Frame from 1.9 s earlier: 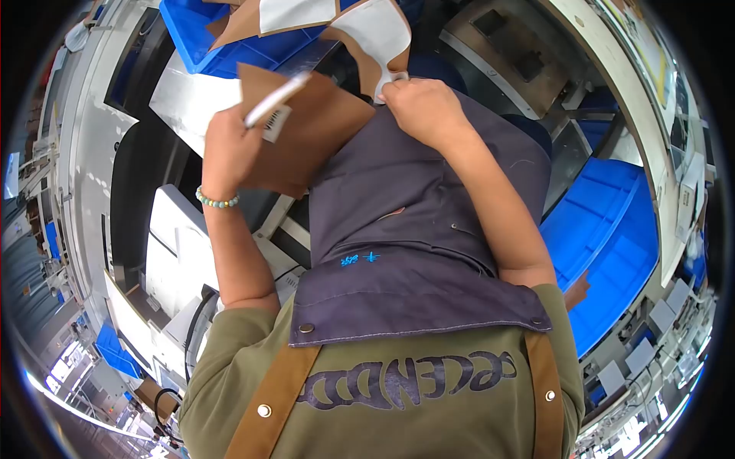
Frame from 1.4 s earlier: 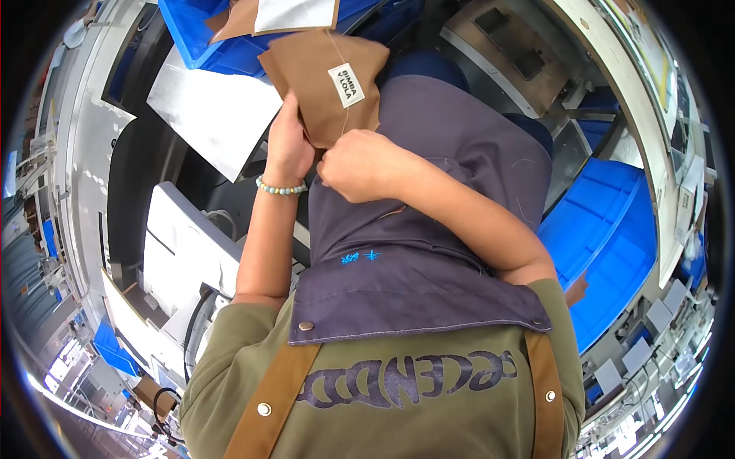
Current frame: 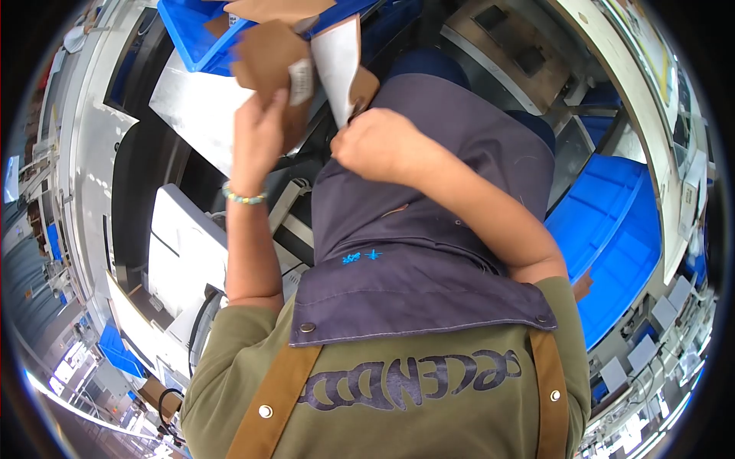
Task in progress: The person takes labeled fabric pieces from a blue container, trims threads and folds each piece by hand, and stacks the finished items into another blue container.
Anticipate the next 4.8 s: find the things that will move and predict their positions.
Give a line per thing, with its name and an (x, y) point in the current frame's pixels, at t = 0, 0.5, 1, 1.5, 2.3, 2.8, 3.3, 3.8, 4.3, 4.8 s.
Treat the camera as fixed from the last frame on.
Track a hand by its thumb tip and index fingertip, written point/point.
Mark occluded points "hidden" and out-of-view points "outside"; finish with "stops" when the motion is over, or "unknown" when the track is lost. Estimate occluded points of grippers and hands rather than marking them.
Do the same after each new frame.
stack of brown labeled fabric pieces: (276, 75) (325, 80) (303, 98) (281, 102) (231, 83) (243, 80) (305, 83) (318, 87) (306, 74) (317, 81)
brown labeled fabric piece: (279, 9) (370, 30) (376, 51) (388, 59) (385, 63) (406, 49) (329, 77) (316, 76) (316, 69) (318, 75)
small dark thread snips: (354, 115) (342, 155) hidden hidden hidden hidden hidden (385, 116) (352, 105) (351, 112)
left hand: (281, 90)/(281, 90) (312, 102)/(320, 103) (278, 108)/(283, 114) (234, 100)/(243, 104) (212, 91)/(218, 82) (207, 86)/(218, 75) (298, 74)/(309, 65) (324, 86)/(323, 69) (293, 86)/(304, 73) (281, 86)/(302, 78)
right hand: (351, 153)/(355, 151) (330, 166)/(324, 158) (372, 95)/(379, 90) (394, 91)/(407, 91) (402, 129)/(406, 119) (454, 95)/(457, 93) (403, 115)/(408, 107) (370, 100)/(366, 86) (361, 97)/(347, 89) (346, 116)/(355, 108)

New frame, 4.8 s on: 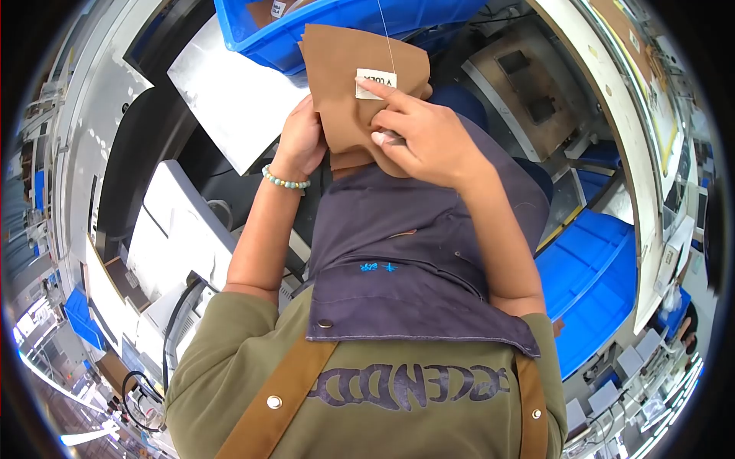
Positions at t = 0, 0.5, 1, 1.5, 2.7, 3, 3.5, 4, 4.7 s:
stack of brown labeled fabric pieces: (362, 98) (349, 103) (372, 109) (400, 111) (464, 57) (453, 55) (452, 45) (437, 85) (323, 144)
brown labeled fabric piece: (365, 92) (352, 101) (373, 105) (400, 109) (469, 71) (459, 59) (452, 47) (437, 85) hidden
small dark thread snips: (390, 137) hidden hidden hidden (536, 40) hidden hidden hidden hidden
left hand: (324, 92)/(343, 88) (318, 85)/(328, 79) (341, 106)/(357, 99) (366, 97)/(386, 96) (432, 27)/(449, 30) (439, 29)/(461, 29) (465, 5)/(471, 22) (435, 61)/(444, 66) (297, 120)/(311, 113)
right hand: (385, 140)/(394, 133) (420, 100)/(411, 102) (415, 81)/(426, 58) (448, 75)/(450, 76) (498, 36)/(493, 44) (517, 20)/(519, 15) (512, 23)/(510, 17) (514, 26)/(512, 17) (397, 93)/(412, 91)

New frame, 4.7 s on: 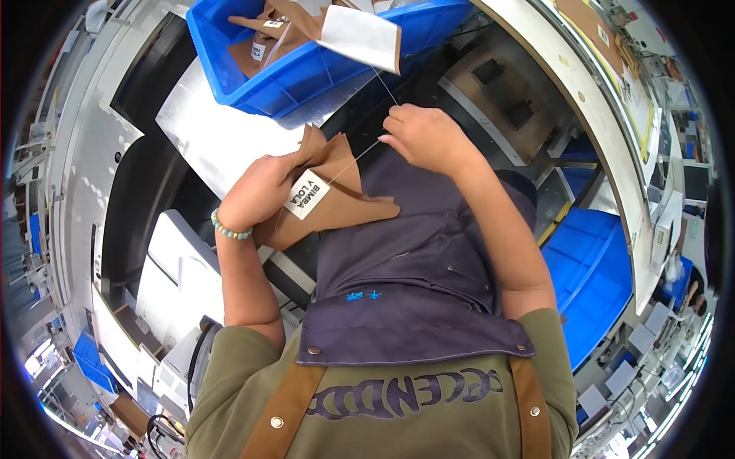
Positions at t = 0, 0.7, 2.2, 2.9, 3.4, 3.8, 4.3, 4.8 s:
stack of brown labeled fabric pieces: (322, 193) (274, 162) (315, 162) (360, 163) (339, 217) (334, 186) (314, 172) (359, 142)
brown labeled fabric piece: (358, 38) (372, 90) (320, 160) (363, 161) hidden hidden hidden hidden
brown labeled fabric piece: hidden hidden (282, 69) (296, 74) (318, 114) (371, 95) (391, 90) (365, 142)
left hand: (295, 172)/(307, 164) (242, 153)/(242, 143) (295, 187)/(308, 171) (348, 164)/(350, 151) (340, 230)/(345, 212) (342, 212)/(335, 190) (291, 159)/(284, 149) (318, 138)/(348, 126)
right hand: (384, 136)/(397, 133) (464, 139)/(458, 141) (344, 273)/(352, 278) (341, 269)/(345, 276) (395, 138)/(357, 145) (393, 171)/(401, 165) (413, 153)/(423, 157) (367, 221)/(369, 220)

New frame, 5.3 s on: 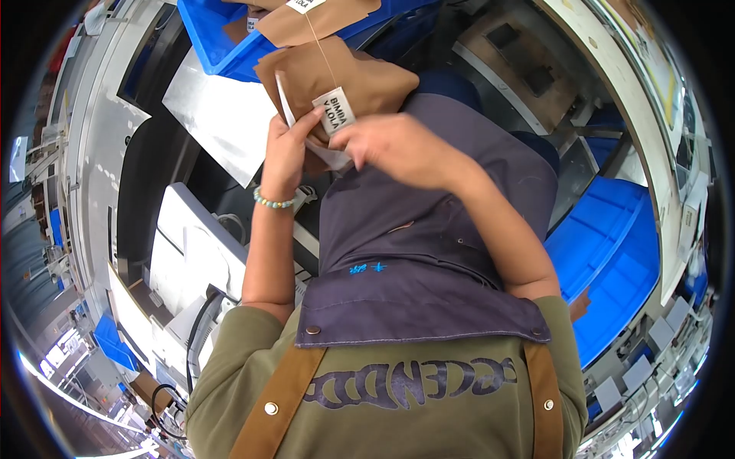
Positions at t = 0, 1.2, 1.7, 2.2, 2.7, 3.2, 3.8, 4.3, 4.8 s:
stack of brown labeled fabric pieces: (333, 98) (398, 71) (599, 338) (581, 309) stops
brown labeled fabric piece: (316, 17) (442, 87) (427, 85) (410, 72) (408, 61) (351, 78) (446, 139) (455, 155) (402, 165)
brown labeled fabric piece: hidden hidden hidden outside outside outside (340, 36) (399, 31) (386, 61)
left hand: (319, 111)/(324, 104) (380, 61)/(366, 28) (601, 320)/(608, 307) (383, 143)/(393, 128) (346, 72)/(349, 81) (337, 86)/(332, 71) (409, 166)/(428, 151) (415, 172)/(425, 140) (348, 173)/(366, 143)
right hand: (355, 151)/(345, 148) (386, 121)/(381, 118) (380, 111)/(380, 106) (370, 117)/(376, 109) (383, 106)/(387, 103) (638, 244)/(636, 242) unknown

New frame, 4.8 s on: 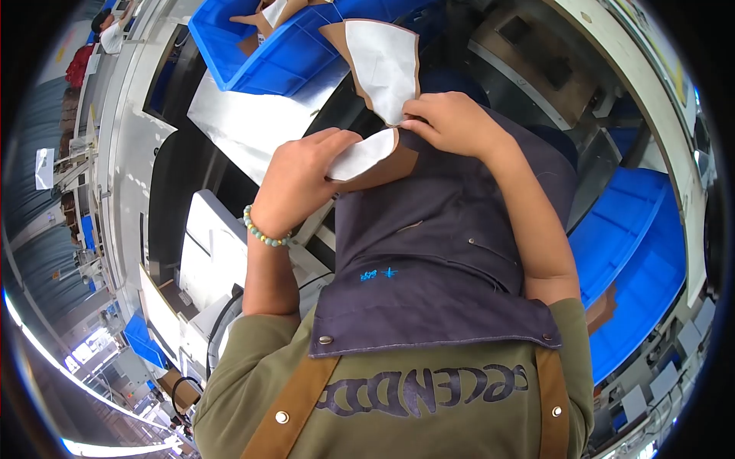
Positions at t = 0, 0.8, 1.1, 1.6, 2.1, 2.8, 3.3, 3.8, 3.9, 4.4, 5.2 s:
brown labeled fabric piece: (373, 161) (343, 94) (327, 108) hidden hidden hidden hidden hidden hidden hidden hidden
brown labeled fabric piece: (379, 64) (394, 105) (375, 112) hidden hidden hidden hidden hidden hidden hidden hidden
stack of brown labeled fabric pieces: hidden hidden hidden (347, 126) (334, 160) (336, 114) (341, 114) (311, 120) (308, 118) (283, 99) (293, 122)
brown labeled fabric piece: hidden (317, 36) (323, 40) (311, 39) (348, 78) (339, 90) (341, 110) hidden hidden hidden hidden
brown labeled fabric piece: hidden hidden hidden hidden (348, 49) (348, 49) (348, 49) (348, 49) (348, 49) (318, 102) (309, 124)
left hand: (344, 174)/(358, 144) (349, 99)/(364, 101) (345, 111)/(367, 109) (324, 128)/(328, 123) (303, 156)/(308, 148) (299, 112)/(323, 98) (311, 98)/(323, 92) (291, 115)/(302, 109) (288, 114)/(299, 108) (281, 109)/(298, 102) (279, 116)/(288, 112)
right hand: (408, 123)/(416, 116) (373, 183)/(375, 182) (370, 187)/(375, 186) (415, 70)/(388, 79) (378, 126)/(386, 119) (346, 169)/(363, 170) (365, 111)/(372, 105) (339, 86)/(330, 69) (328, 84)/(313, 73) (293, 100)/(305, 102) (304, 56)/(303, 56)

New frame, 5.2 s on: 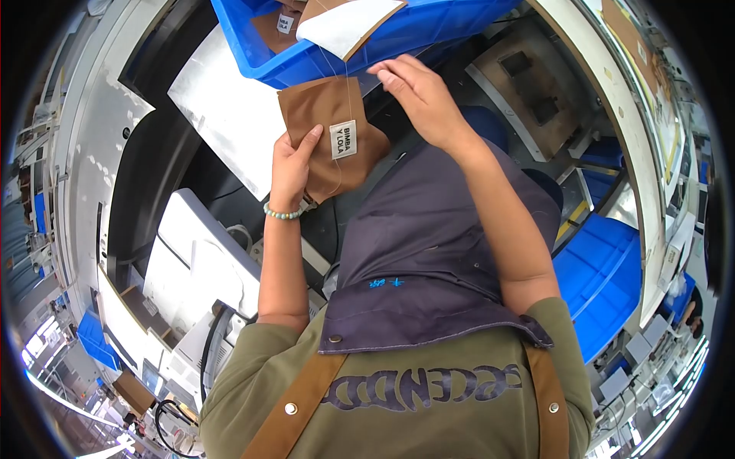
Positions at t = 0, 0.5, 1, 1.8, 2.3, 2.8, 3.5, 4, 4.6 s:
stack of brown labeled fabric pieces: (333, 138) (328, 160) (341, 168) (336, 132) (406, 132) (382, 146) (387, 202) (333, 166) (418, 143)
brown labeled fabric piece: (348, 25) (361, 47) (382, 62) (458, 121) (413, 128) (384, 130) hidden hidden hidden
brown labeled fabric piece: hidden hidden (454, 93) (454, 93) (454, 93) (454, 93) (409, 108) (466, 115) (465, 170)
left hand: (319, 128)/(326, 123) (310, 141)/(314, 142) (322, 149)/(319, 142) (306, 126)/(315, 121) (371, 152)/(393, 147) (347, 150)/(366, 135) (388, 190)/(389, 180) (307, 142)/(299, 138) (390, 150)/(401, 137)
right hand: (386, 74)/(374, 69) (378, 122)/(388, 114) (420, 129)/(432, 131) (467, 196)/(479, 191) (398, 234)/(408, 205) (388, 210)/(381, 171) (409, 156)/(391, 160) (436, 153)/(444, 149) (382, 229)/(387, 219)

